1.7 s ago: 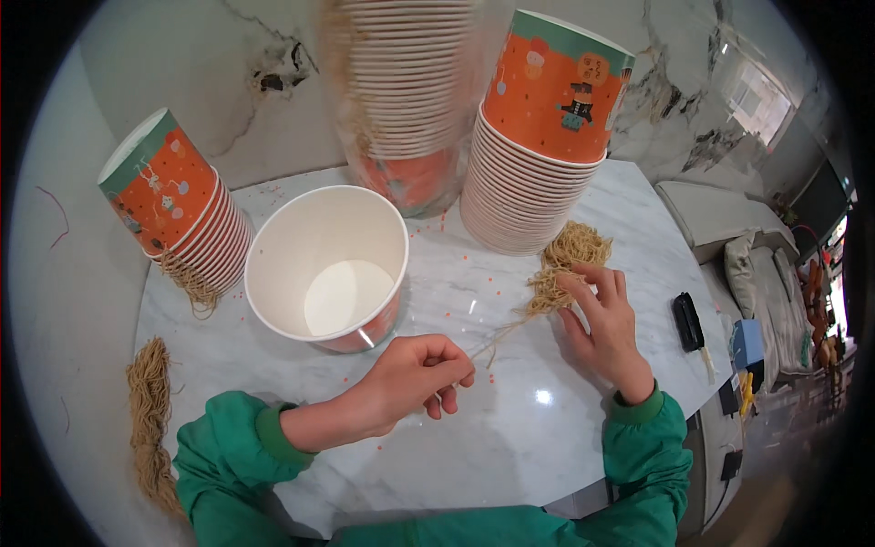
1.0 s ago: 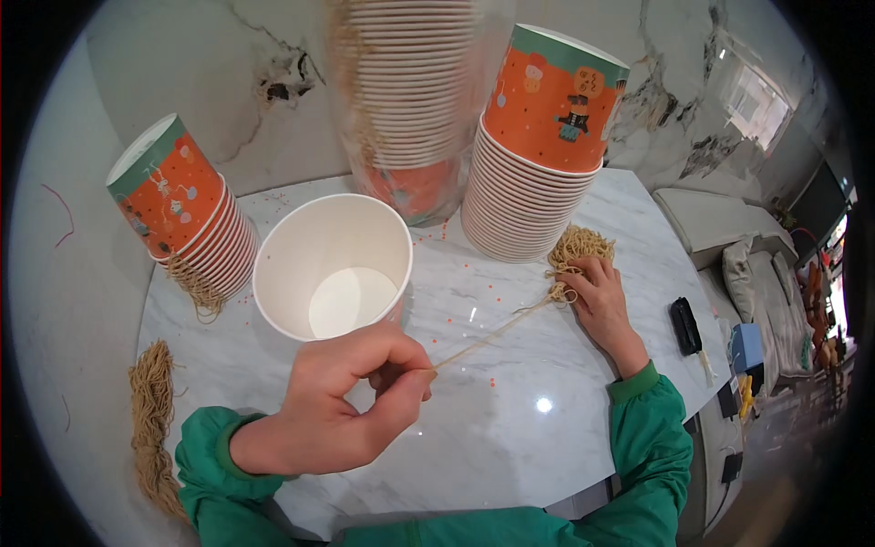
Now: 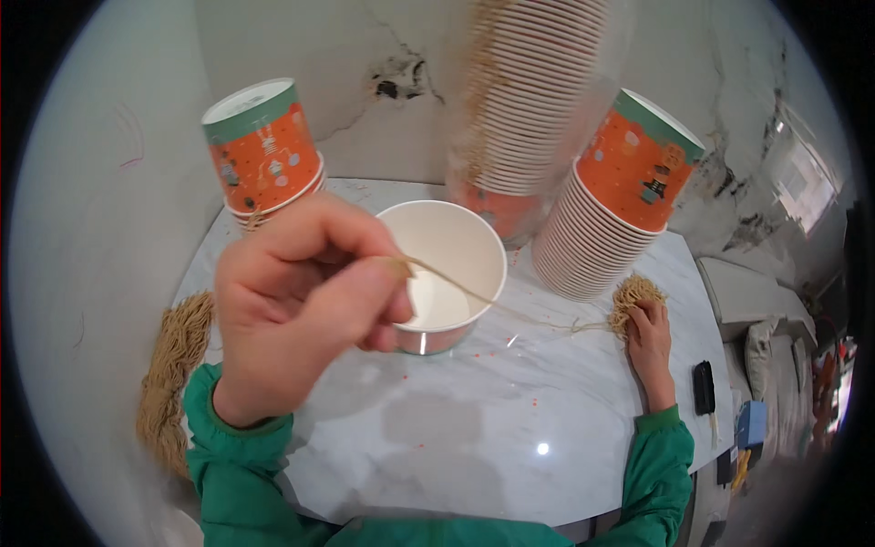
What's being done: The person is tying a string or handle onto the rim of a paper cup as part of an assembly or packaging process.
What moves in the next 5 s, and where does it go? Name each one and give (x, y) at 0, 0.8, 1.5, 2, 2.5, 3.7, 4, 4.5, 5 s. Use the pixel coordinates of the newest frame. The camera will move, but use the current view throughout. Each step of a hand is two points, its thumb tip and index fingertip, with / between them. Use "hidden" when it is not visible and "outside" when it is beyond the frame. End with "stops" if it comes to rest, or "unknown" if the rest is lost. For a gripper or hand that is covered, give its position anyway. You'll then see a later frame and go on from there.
orange paper cup with white interior: (440, 276) (440, 276) (440, 276) (440, 276) (440, 276) (424, 266) (436, 262) (431, 264) (428, 266)
single strand of twine: (506, 310) (417, 355) (445, 381) (462, 389) (494, 383) (504, 374) (496, 374) (481, 377) (483, 377)
left hand: (378, 264)/(387, 266) (364, 254)/(375, 262) (454, 329)/(451, 326) (464, 318)/(463, 320) (480, 323)/(475, 328) (460, 309)/(467, 288) (423, 294)/(435, 277) (448, 310)/(461, 289) (450, 312)/(467, 288)
right hand: (631, 322)/(631, 312) (596, 339)/(592, 330) (573, 320)/(554, 303) (490, 324)/(487, 295) (503, 336)/(500, 317) (530, 267)/(527, 270) (497, 286)/(495, 289) (488, 295)/(485, 296) (488, 294)/(483, 297)

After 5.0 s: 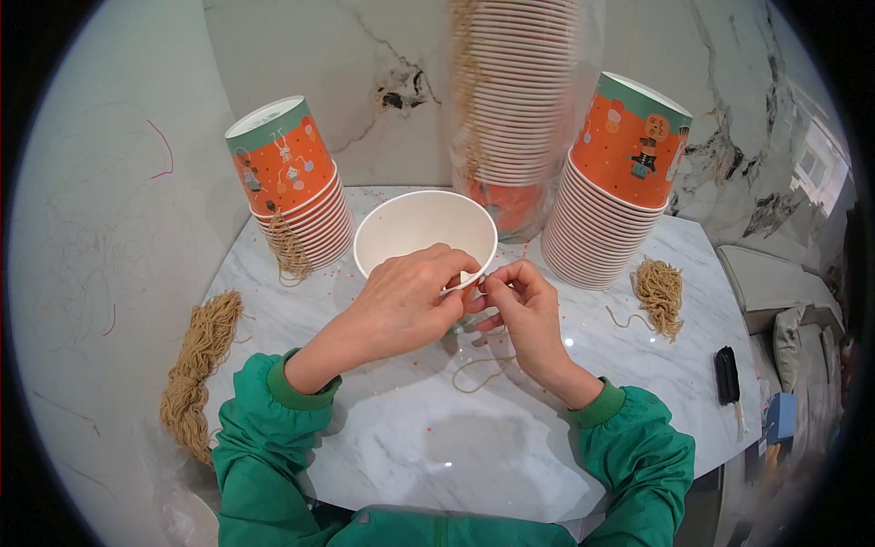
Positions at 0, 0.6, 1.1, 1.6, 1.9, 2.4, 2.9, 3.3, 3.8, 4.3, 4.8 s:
orange paper cup with white interior: (427, 249) (424, 259) (421, 264) (416, 265) (410, 260) (411, 249) (433, 234) (435, 232) (434, 229) stops
single strand of twine: (489, 361) (489, 359) (492, 359) (495, 359) (483, 341) (475, 331) (487, 325) (476, 319) (472, 313) (442, 302) (448, 285)
left hand: (451, 293)/(468, 272) (458, 276)/(469, 264) (465, 277)/(469, 277) (457, 268)/(454, 267) (455, 274)/(456, 269) (441, 309)/(445, 301) (429, 297)/(431, 292) (448, 311)/(448, 305) (437, 298)/(434, 291) (416, 286)/(411, 270) (443, 295)/(441, 289)
right hand: (491, 279)/(488, 283) (487, 281)/(488, 285) (485, 282)/(488, 290) (490, 273)/(480, 284) (481, 302)/(466, 302) (463, 315)/(460, 329) (483, 279)/(460, 293) (467, 296)/(456, 295) (466, 292)/(459, 300) (438, 301)/(437, 306) (442, 307)/(442, 310)

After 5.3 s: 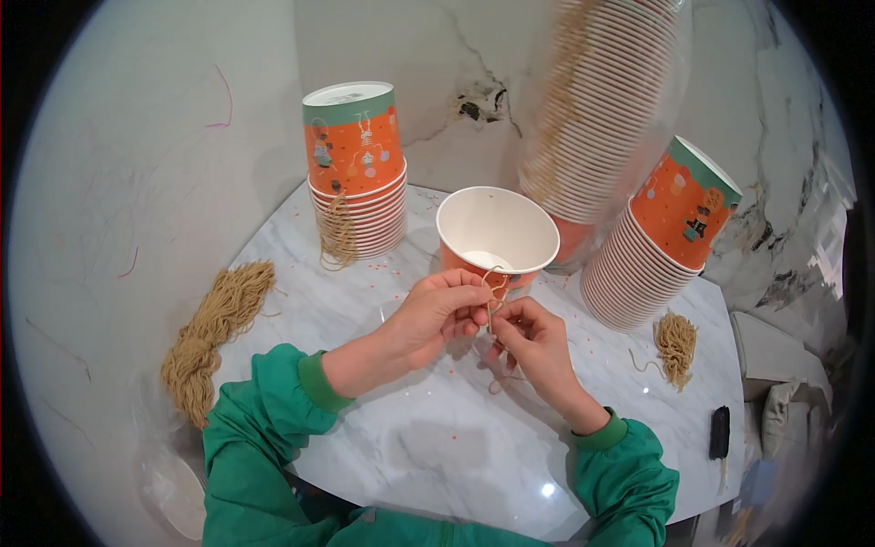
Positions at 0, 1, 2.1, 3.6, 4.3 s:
single strand of twine: (491, 312) (496, 296) (488, 282) (488, 358) (475, 337)
right hand: (495, 321)/(495, 324) (500, 307)/(500, 298) (499, 283)/(503, 279) (502, 292)/(504, 289) (514, 287)/(511, 276)

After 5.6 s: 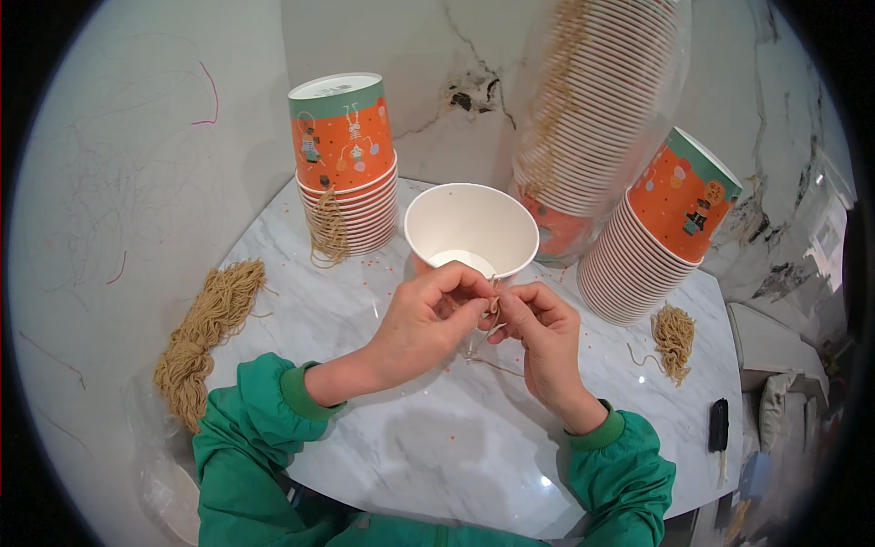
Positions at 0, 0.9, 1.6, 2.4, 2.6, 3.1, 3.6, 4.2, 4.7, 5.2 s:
single strand of twine: (492, 315) (508, 331) (512, 326) (508, 323) (509, 323) (509, 324) (507, 314) (509, 315) (516, 331) (507, 337)
left hand: (483, 306)/(487, 296) (492, 312)/(513, 289) (491, 305)/(503, 296) (489, 300)/(504, 287) (491, 301)/(505, 287) (486, 299)/(502, 284) (495, 300)/(508, 283) (483, 294)/(499, 284) (486, 303)/(506, 292) (482, 306)/(497, 300)
right hand: (510, 296)/(496, 297) (525, 304)/(509, 307) (527, 299)/(513, 303) (522, 309)/(507, 305) (519, 310)/(504, 310) (534, 294)/(505, 298) (523, 295)/(502, 311) (518, 301)/(502, 315) (527, 299)/(496, 310) (517, 319)/(494, 324)

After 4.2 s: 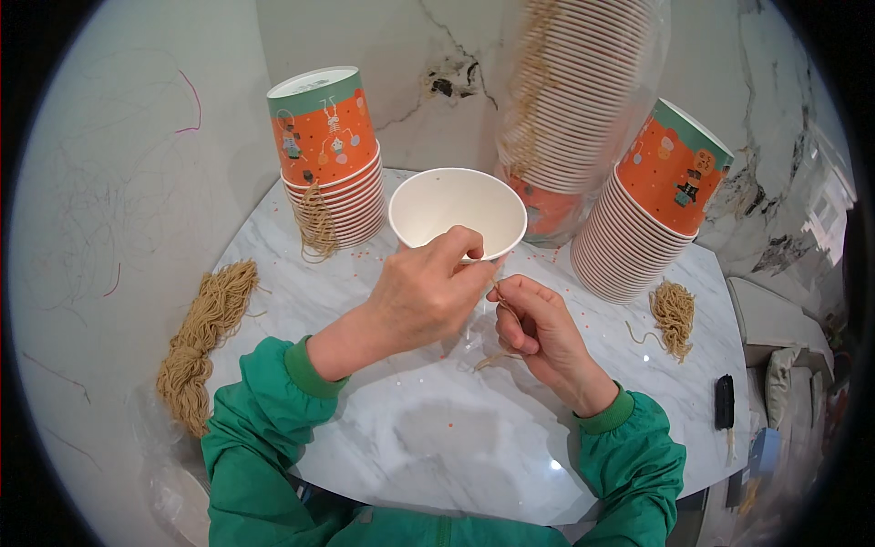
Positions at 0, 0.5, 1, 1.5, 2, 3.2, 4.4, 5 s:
single strand of twine: (499, 298) (508, 313) (499, 320) (502, 321) (495, 303) (492, 308) (488, 302) (470, 314)
left hand: (472, 278)/(487, 266) (475, 287)/(495, 274) (472, 291)/(486, 283) (474, 293)/(484, 283) (474, 297)/(488, 286) (470, 294)/(474, 289) (448, 304)/(448, 297) (469, 312)/(465, 314)
right hand: (508, 283)/(493, 298) (518, 280)/(486, 294) (508, 301)/(485, 308) (504, 299)/(493, 304) (505, 297)/(497, 302) (502, 306)/(499, 311) (500, 308)/(495, 314) (473, 333)/(469, 336)

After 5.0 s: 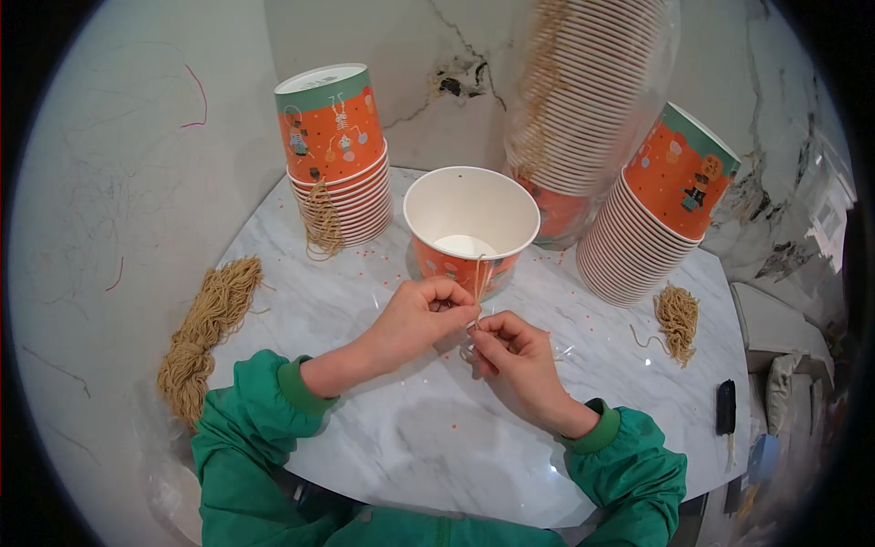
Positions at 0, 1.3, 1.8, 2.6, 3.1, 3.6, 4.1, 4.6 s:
orange paper cup with white interior: (470, 231) (471, 230) (472, 228) (475, 227) (476, 227) (488, 228) stops
single strand of twine: (476, 315) (480, 320) (475, 322) (470, 331) (467, 330) (466, 319) (462, 308) (491, 313)
left hand: (475, 313)/(471, 315) (484, 301)/(477, 306) (482, 282)/(472, 285) (486, 293)/(479, 290) (482, 280)/(478, 286) (476, 267)/(480, 272) (473, 266)/(475, 274) (488, 321)/(520, 293)
right hand: (478, 334)/(473, 337) (470, 349)/(471, 353) (474, 368)/(475, 368) (474, 363)/(474, 362) (474, 364)/(474, 365) (471, 376)/(473, 376) (468, 371)/(469, 369) (490, 352)/(486, 353)

